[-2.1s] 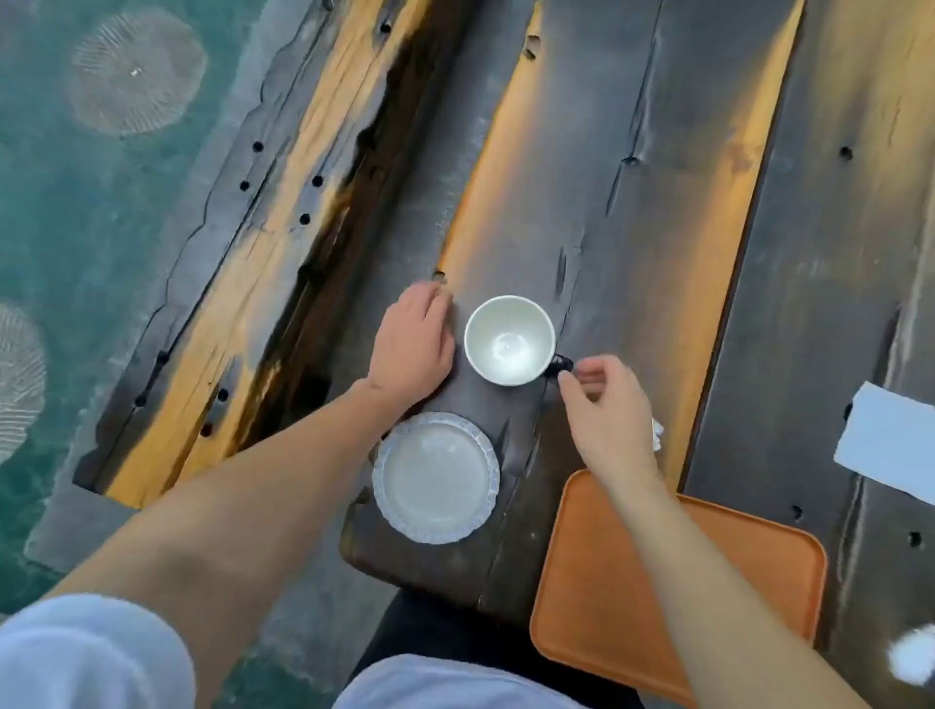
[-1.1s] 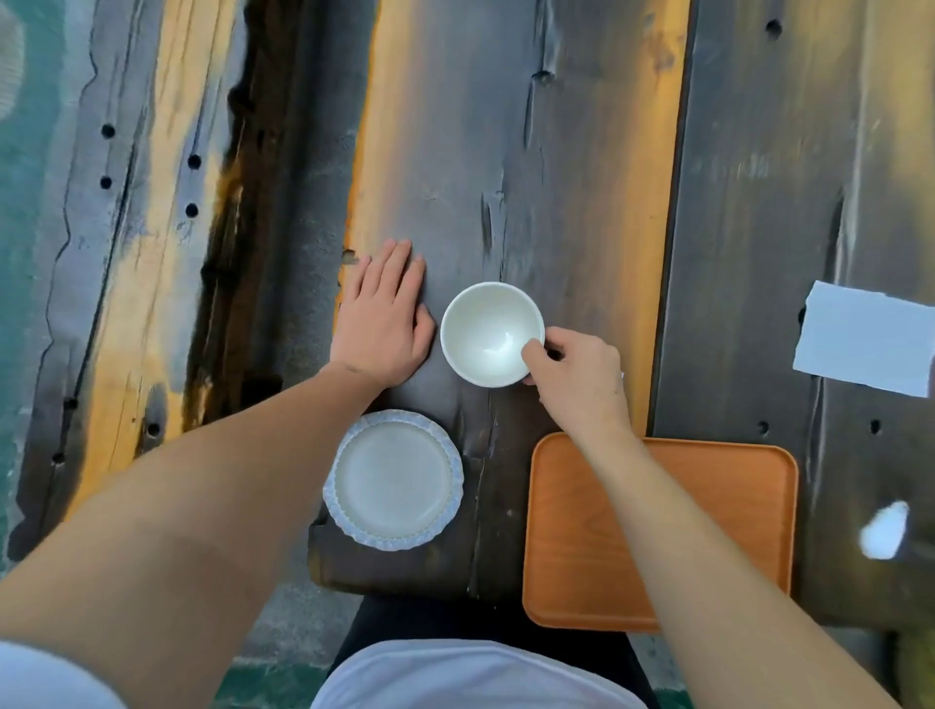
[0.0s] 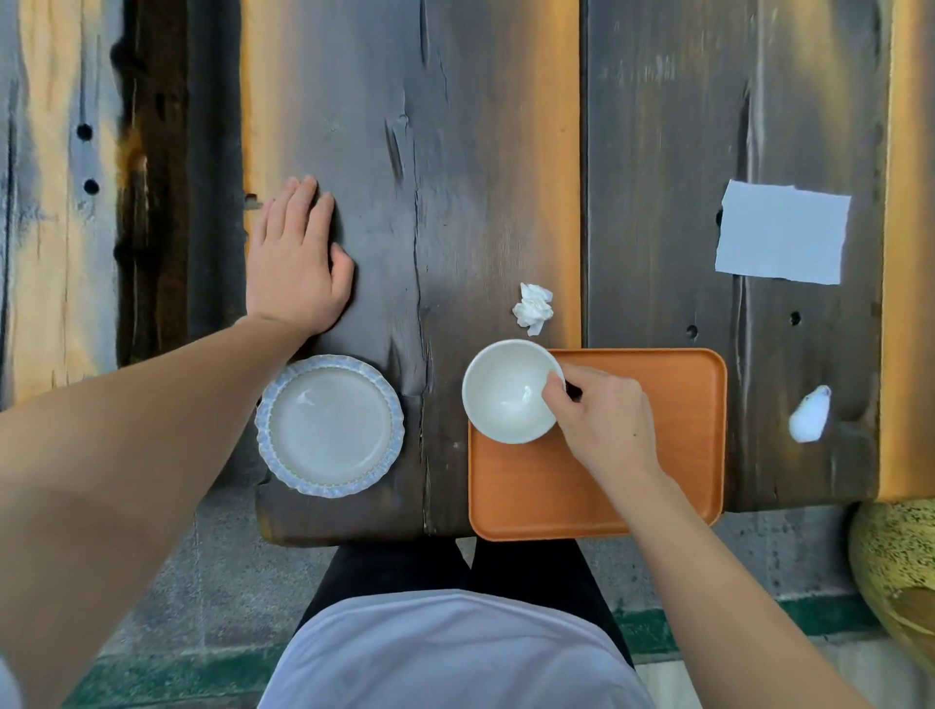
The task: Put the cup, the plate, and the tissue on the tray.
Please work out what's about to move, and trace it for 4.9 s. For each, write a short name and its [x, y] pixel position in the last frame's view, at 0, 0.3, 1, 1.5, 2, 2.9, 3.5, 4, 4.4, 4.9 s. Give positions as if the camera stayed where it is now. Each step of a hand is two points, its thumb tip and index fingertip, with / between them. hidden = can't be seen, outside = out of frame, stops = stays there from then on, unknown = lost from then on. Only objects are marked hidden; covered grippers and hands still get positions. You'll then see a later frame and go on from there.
small plate with blue patterned rim: [330, 425] [330, 425] [330, 425] [330, 425] [332, 435] [572, 490] [553, 480] stops
crumpled white tissue ball: [533, 308] [533, 308] [533, 308] [533, 308] [533, 308] [533, 308] [533, 308] [533, 308] [531, 302] [600, 328]
left hand: [333, 243]/[319, 195] [332, 243]/[318, 195] [332, 244]/[318, 197] [333, 243]/[319, 198] [334, 242]/[320, 197] [396, 389]/[372, 344] [399, 391]/[372, 342] [399, 392]/[372, 341] [394, 390]/[373, 341] [387, 390]/[372, 344]
right hand: [559, 377]/[571, 410] [558, 368]/[555, 394] [609, 388]/[628, 347] [414, 477]/[422, 463] [394, 425]/[405, 441] [620, 487]/[613, 490] [598, 473]/[598, 474] [583, 322]/[581, 292] [530, 319]/[528, 289] [603, 339]/[603, 325]

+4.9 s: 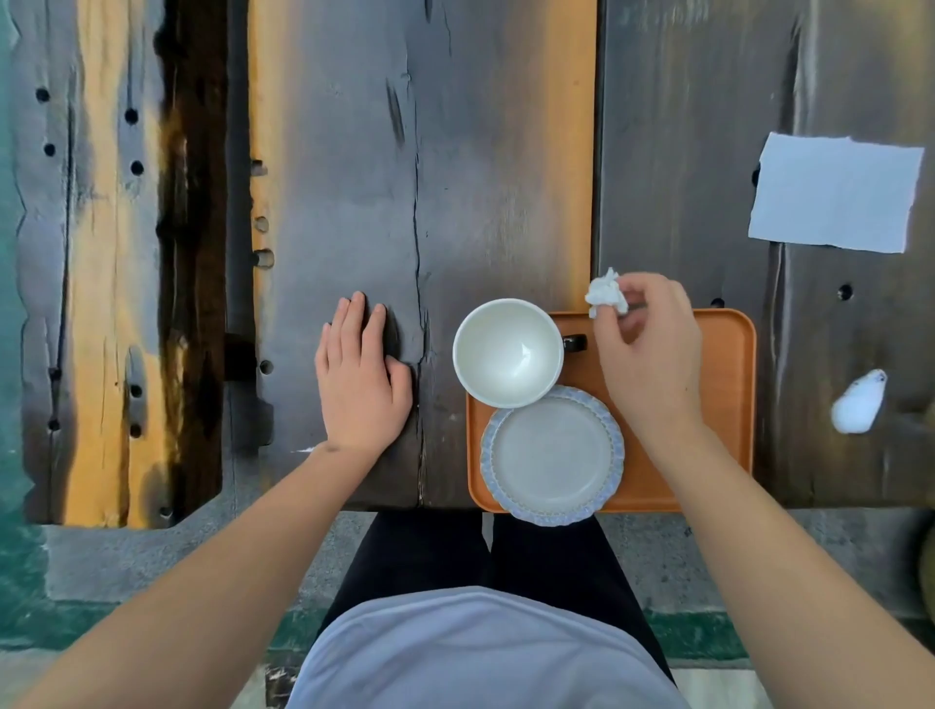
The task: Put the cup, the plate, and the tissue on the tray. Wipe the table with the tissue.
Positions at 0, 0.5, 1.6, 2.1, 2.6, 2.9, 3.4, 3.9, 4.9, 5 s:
crumpled white tissue ball: [605, 294] [619, 358] [604, 358] stops
left hand: [385, 357]/[371, 310] [385, 359]/[372, 310] [387, 369]/[376, 318] [381, 380]/[382, 349] [623, 667]/[616, 641] [690, 655]/[682, 650] [799, 505]/[798, 519] [816, 323]/[818, 333] [848, 178]/[811, 188] [848, 177]/[814, 191]
right hand: [606, 305]/[608, 290] [619, 369]/[623, 353] [598, 373]/[609, 357] [681, 536]/[680, 522] outside/[823, 700] outside outside outside outside outside

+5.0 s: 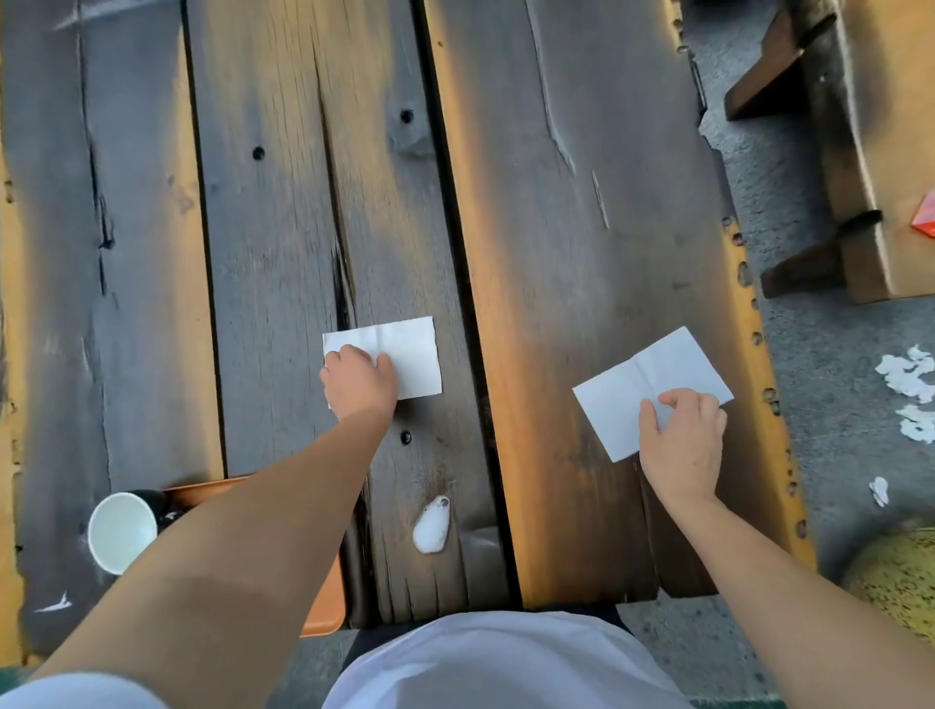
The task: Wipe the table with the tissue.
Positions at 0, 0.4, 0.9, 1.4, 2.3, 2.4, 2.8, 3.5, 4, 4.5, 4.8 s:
white tissue sheet: [384, 358] [390, 364] [388, 446] [278, 594] [220, 627] [242, 593] [270, 584] [237, 550] stops
white tissue sheet: [652, 392] [651, 392] [613, 432] [449, 543] [302, 627] [309, 625] [329, 607] [277, 568] [292, 569] [260, 586] [291, 567]
left hand: [375, 356]/[366, 365] [373, 369]/[375, 375] [366, 451]/[373, 449] [276, 565]/[275, 578] [235, 588]/[229, 603] [239, 564]/[247, 573] [261, 554]/[263, 563] [270, 413]/[271, 396] [297, 387]/[304, 351] [295, 387]/[301, 348] [284, 398]/[285, 359]
right hand: [649, 402]/[664, 401] [651, 395]/[657, 395] [633, 438]/[633, 431] [468, 568]/[462, 564] [307, 626]/[304, 627] [314, 619]/[310, 624] [335, 603]/[333, 603] [293, 551]/[302, 549] [319, 555]/[325, 564] [267, 574]/[270, 580] [310, 548]/[316, 561]

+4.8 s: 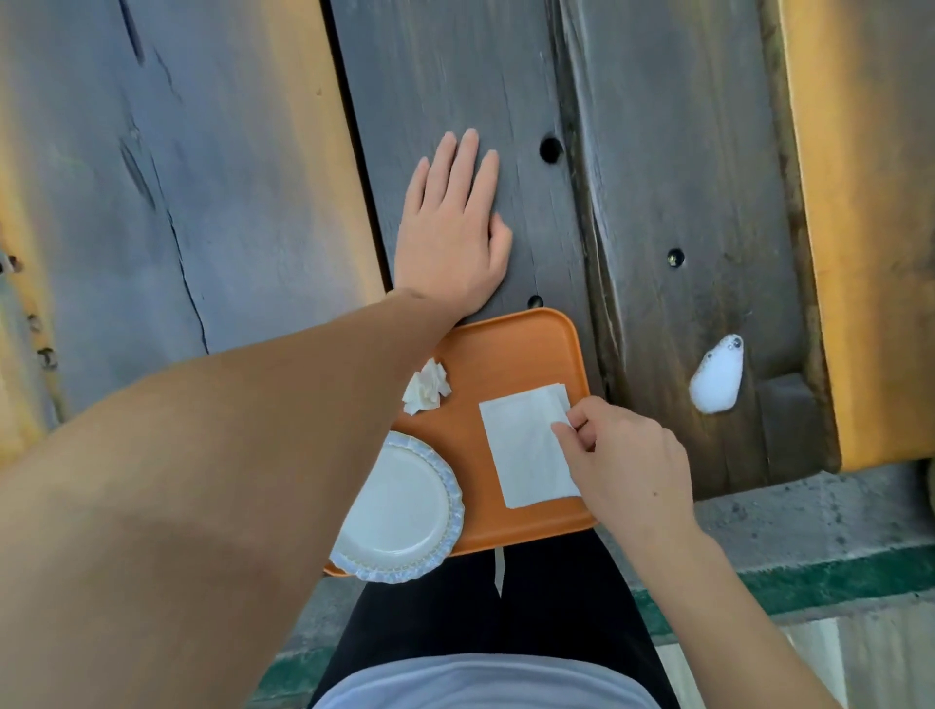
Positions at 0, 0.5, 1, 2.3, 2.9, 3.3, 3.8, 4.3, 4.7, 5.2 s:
white tissue sheet: [529, 449] [723, 390] [749, 336] [723, 400] [718, 406] [691, 410] [731, 413] [734, 202] [692, 442] [693, 305]
right hand: [557, 421]/[574, 435] [753, 396]/[774, 406] [714, 377]/[726, 358] [697, 443]/[704, 393] [742, 384]/[743, 366] [706, 416]/[700, 413] [754, 435]/[742, 422] [753, 211]/[735, 203] [707, 462]/[651, 455] [693, 347]/[665, 310]

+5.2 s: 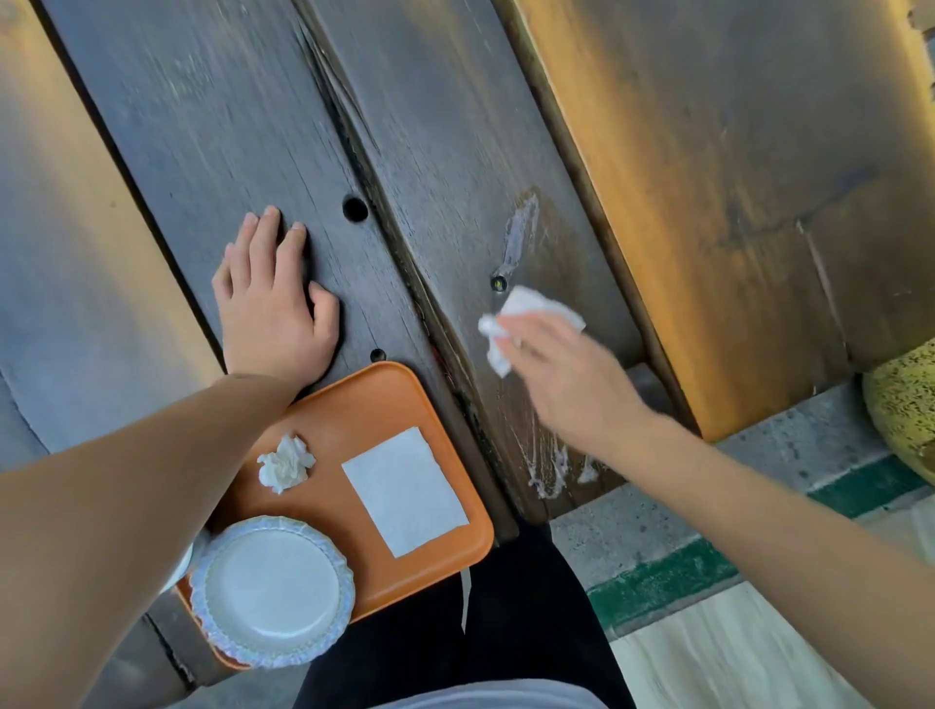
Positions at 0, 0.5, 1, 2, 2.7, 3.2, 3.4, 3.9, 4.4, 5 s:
white tissue sheet: [526, 323] [585, 314] [556, 329] [560, 369] [546, 464] [602, 244] [536, 158] [538, 297] [545, 452] [569, 317]
right hand: [536, 363]/[503, 333] [575, 372]/[568, 321] [523, 386]/[535, 330] [527, 437]/[542, 378] [544, 474]/[553, 454] [598, 240]/[615, 217] [561, 162]/[540, 133] [534, 348]/[510, 300] [555, 457]/[542, 423] [606, 327]/[583, 305]

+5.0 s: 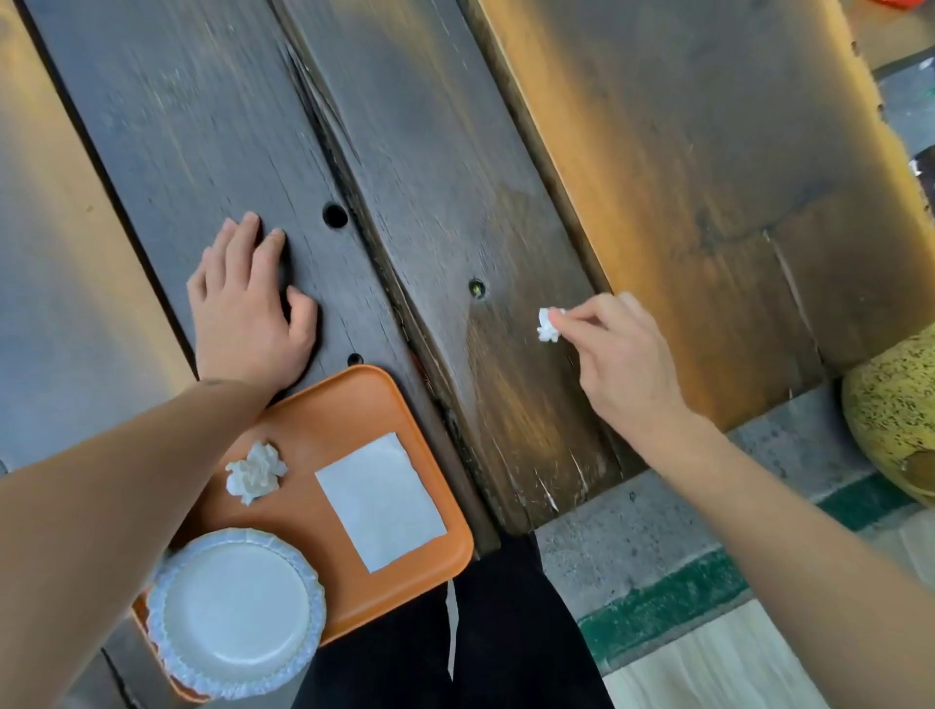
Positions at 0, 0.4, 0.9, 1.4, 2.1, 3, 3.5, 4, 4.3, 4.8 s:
white tissue sheet: [549, 325] [560, 470] [572, 373] [556, 511] [603, 424] [571, 479] [576, 475] [600, 512] [592, 472] [556, 491]
right hand: [586, 334]/[563, 312] [559, 491]/[564, 461] [590, 384]/[581, 356] [576, 543]/[541, 532] [615, 431]/[610, 409] [569, 480]/[569, 470] [570, 467]/[569, 475] [596, 503]/[594, 513] [590, 468]/[587, 467] [554, 481]/[550, 485]

